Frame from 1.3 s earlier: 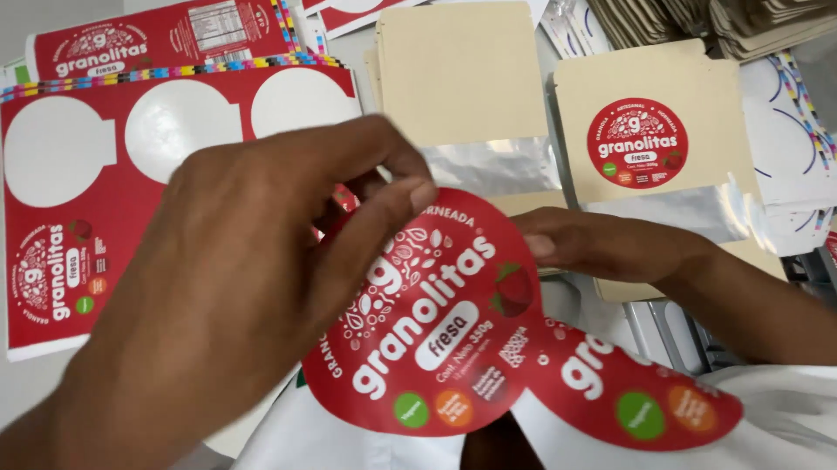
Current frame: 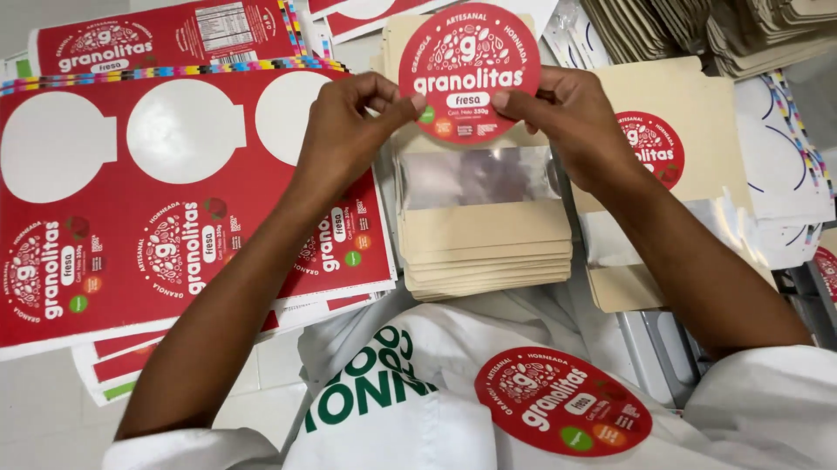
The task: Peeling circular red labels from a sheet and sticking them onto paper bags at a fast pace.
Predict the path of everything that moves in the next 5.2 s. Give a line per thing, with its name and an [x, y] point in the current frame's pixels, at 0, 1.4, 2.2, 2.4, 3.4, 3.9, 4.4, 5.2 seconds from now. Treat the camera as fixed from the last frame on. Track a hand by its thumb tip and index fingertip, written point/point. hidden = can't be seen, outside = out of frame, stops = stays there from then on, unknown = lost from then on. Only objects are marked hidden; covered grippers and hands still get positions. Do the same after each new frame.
round red granolitas label: [468, 74] [525, 58] [656, 142] [656, 142] [656, 142] [656, 142] hidden hidden
round red granolitas label: [562, 401] [562, 401] [524, 200] [478, 135] [446, 112] [476, 77] [640, 149] [640, 149]
round red granolitas label: [332, 238] [332, 238] [332, 238] [332, 238] [332, 238] [332, 238] [332, 238] [404, 172]
round red granolitas label: [187, 248] [187, 248] [187, 248] [187, 248] [187, 248] [187, 248] [187, 248] [282, 240]
round red granolitas label: [50, 268] [50, 268] [50, 268] [50, 268] [50, 268] [50, 268] [50, 268] [174, 269]
red label sheet: [183, 202] [183, 202] [183, 202] [183, 202] [183, 202] [183, 202] [183, 202] [288, 190]
kraft paper bag with window: [477, 157] [532, 113] [657, 182] [657, 182] [657, 182] [657, 182] hidden hidden
kraft paper bag with window: hidden [477, 152] [477, 152] [477, 152] [477, 152] [483, 121] [654, 178] [654, 178]
right hand: [495, 99]/[489, 94] [606, 85]/[607, 69] [615, 125]/[570, 150] [518, 141]/[519, 136] [447, 139]/[445, 90] [554, 110]/[566, 109] unknown

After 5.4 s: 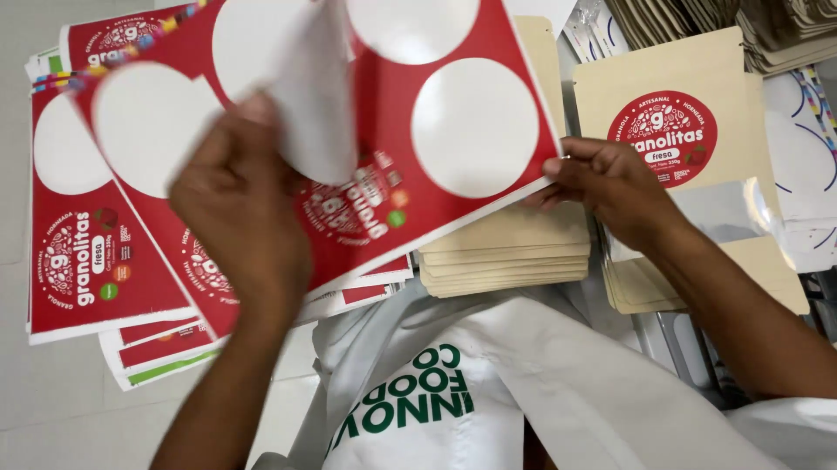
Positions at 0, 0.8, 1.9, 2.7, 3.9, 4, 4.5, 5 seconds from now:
round red granolitas label: [314, 98] [615, 388] stops
round red granolitas label: [351, 198] [410, 172] [473, 400] [473, 400] [473, 400] [473, 400] [473, 400] [482, 409]
round red granolitas label: [209, 261] [301, 241] [377, 146] [359, 33] [482, 96] [481, 98] [482, 93] [651, 103]
red label sheet: [320, 144] [396, 149] [408, 66] outside outside hidden hidden hidden
kraft paper bag with window: [510, 222] [510, 222] [510, 222] [510, 222] [510, 222] [510, 222] [505, 119] [662, 142]
left hand: [272, 136]/[311, 161] [431, 203]/[433, 197] [400, 202]/[403, 181] [309, 74]/[300, 40] [446, 93]/[413, 86] [436, 79]/[401, 42] [419, 29]/[399, 5] [511, 325]/[488, 349]
right hand: [544, 166]/[526, 164] [453, 197]/[446, 161] [422, 179]/[421, 165] outside [506, 103]/[541, 92] [501, 103]/[528, 76] [506, 162]/[518, 100] [711, 124]/[732, 99]

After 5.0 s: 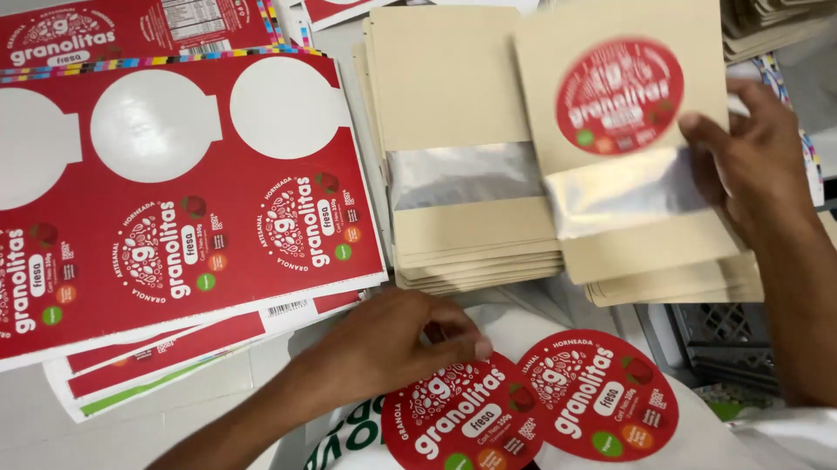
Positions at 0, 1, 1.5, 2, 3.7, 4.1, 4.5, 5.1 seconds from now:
round red granolitas label: [599, 396] [559, 387] [506, 304] [503, 317] [559, 365] [559, 365] [591, 401] [514, 171]
round red granolitas label: [460, 415] [400, 379] [377, 325] [233, 193] [454, 78] [556, 46] [652, 107] [677, 100]
round red granolitas label: [619, 97] [631, 138] [631, 138] [631, 138] [631, 138] hidden hidden hidden
kraft paper bag with window: [630, 137] [647, 167] [647, 167] [647, 167] [647, 167] [647, 167] [647, 167] hidden
kraft paper bag with window: [458, 131] [458, 131] [458, 131] [458, 131] [463, 113] [573, 106] [661, 138] [678, 139]
left hand: [486, 331]/[463, 355] [405, 293]/[392, 257] [374, 237]/[321, 222] [186, 83]/[133, 58] outside/[369, 9] [553, 303]/[558, 212] [571, 450]/[611, 389] [490, 154]/[479, 58]
right hand: [677, 116]/[697, 91] [483, 343]/[478, 364] [492, 282]/[437, 309] [480, 277]/[488, 285] [454, 173]/[454, 102] [634, 72]/[654, 38] [703, 147]/[726, 128] [592, 96]/[499, 211]

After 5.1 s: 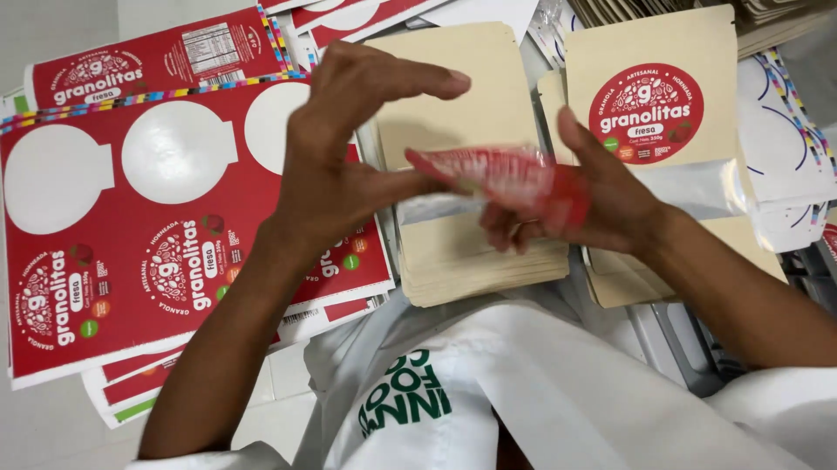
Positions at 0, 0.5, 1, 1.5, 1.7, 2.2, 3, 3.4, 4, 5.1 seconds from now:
round red granolitas label: [504, 183] [486, 108] [456, 89] [433, 113] [447, 105] [449, 106] [634, 151] stops
round red granolitas label: [646, 114] [646, 114] [646, 114] [646, 114] [646, 114] [611, 150] hidden hidden hidden hidden
round red granolitas label: [343, 255] [343, 255] [343, 255] [343, 255] [343, 255] [343, 255] [343, 255] [343, 255] [365, 213] [622, 387]
round red granolitas label: [190, 264] [190, 264] [190, 264] [190, 264] [190, 264] [190, 264] [190, 264] [190, 264] [263, 272] [361, 190]
round red granolitas label: [60, 296] [60, 296] [60, 296] [60, 296] [60, 296] [60, 296] [60, 296] [60, 296] [137, 310] [254, 259]
red label sheet: [183, 215] [183, 215] [183, 215] [183, 215] [183, 215] [183, 215] [183, 215] [183, 215] [258, 218] [329, 168]
kraft paper bag with window: [660, 146] [660, 146] [660, 146] [660, 146] [660, 146] [643, 171] hidden hidden hidden hidden
kraft paper bag with window: [460, 137] [460, 137] [460, 137] [460, 137] [460, 137] [459, 134] [650, 179] [634, 193] stops
left hand: [466, 172]/[450, 87] [438, 135]/[412, 122] [426, 108]/[403, 128] [401, 82]/[369, 54] [401, 74]/[371, 42] [375, 38]/[361, 17] [394, 307]/[375, 254] [367, 276]/[381, 285] [419, 253]/[409, 223] [406, 229]/[383, 192]
right hand: [569, 111]/[489, 222] [514, 102]/[505, 88] [485, 93]/[500, 51] [436, 128]/[433, 78] [426, 187]/[414, 129] [574, 84]/[598, 37] [693, 137]/[709, 120] [510, 179]/[501, 168] [436, 225]/[424, 222] [428, 203]/[414, 215]

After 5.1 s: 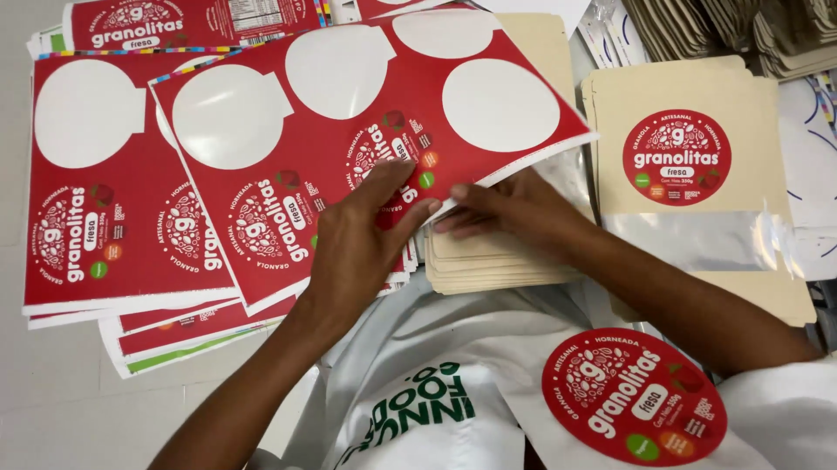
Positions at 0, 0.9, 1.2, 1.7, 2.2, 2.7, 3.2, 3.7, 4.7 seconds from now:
round red granolitas label: [390, 163] [460, 402] [442, 392] stops
round red granolitas label: [275, 219] [350, 199] [364, 203] [401, 104] outside [466, 37] [512, 78] [495, 98] [530, 51]
red label sheet: [360, 137] [421, 92] [424, 87] [552, 15] outside outside outside outside hidden
kraft paper bag with window: [530, 52] [530, 52] [530, 52] [530, 52] [530, 52] [530, 52] [530, 52] [530, 52] [521, 105]
left hand: [432, 207]/[413, 167] [397, 449]/[448, 425] [401, 245]/[370, 204] [402, 177]/[417, 131] outside [417, 124]/[421, 53] [469, 99]/[448, 109] [449, 71]/[421, 23] outside
right hand: [458, 184]/[440, 196] [521, 158]/[515, 153] [474, 180]/[462, 137] [469, 150]/[467, 159] outside [501, 63]/[494, 54] [531, 103]/[534, 97] [515, 120]/[544, 85] [593, 91]/[592, 78]

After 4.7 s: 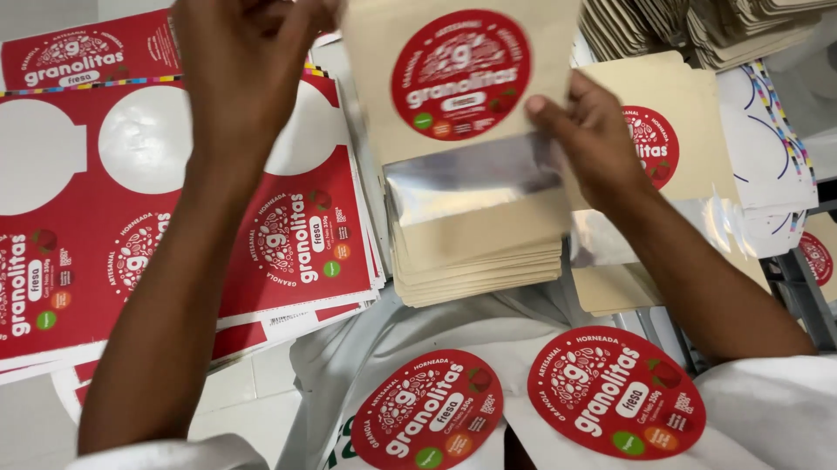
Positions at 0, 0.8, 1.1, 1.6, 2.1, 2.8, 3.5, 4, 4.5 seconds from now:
round red granolitas label: [615, 393] [615, 393] [615, 393] [615, 393] [615, 393] [615, 393] [593, 327] [445, 122] [445, 97]
round red granolitas label: [426, 410] [329, 231] [419, 137] [447, 97] [437, 110] [481, 48] [610, 144] stops
round red granolitas label: [460, 74] [613, 154] [613, 154] [613, 154] [613, 154] [613, 154] hidden hidden hidden
kraft paper bag with window: [468, 120] [632, 181] [632, 181] [632, 181] [632, 181] [632, 181] hidden hidden hidden
kraft paper bag with window: hidden [452, 154] [452, 154] [452, 154] [452, 154] [491, 106] [629, 176] stops
left hand: [340, 9]/[320, 14] [326, 181]/[327, 178] [440, 122]/[397, 33] [417, 117]/[395, 128] [399, 78]/[366, 37] [370, 5]/outside [560, 263]/[565, 254] [448, 94]/[390, 7] [410, 112]/[392, 122]
right hand: [535, 101]/[533, 88] [534, 156]/[520, 153] [460, 153]/[462, 155] [478, 121]/[503, 129] [456, 120]/[466, 86] [572, 88]/[588, 79] [664, 131]/[675, 113] [495, 109]/[499, 118] [478, 116]/[505, 124]

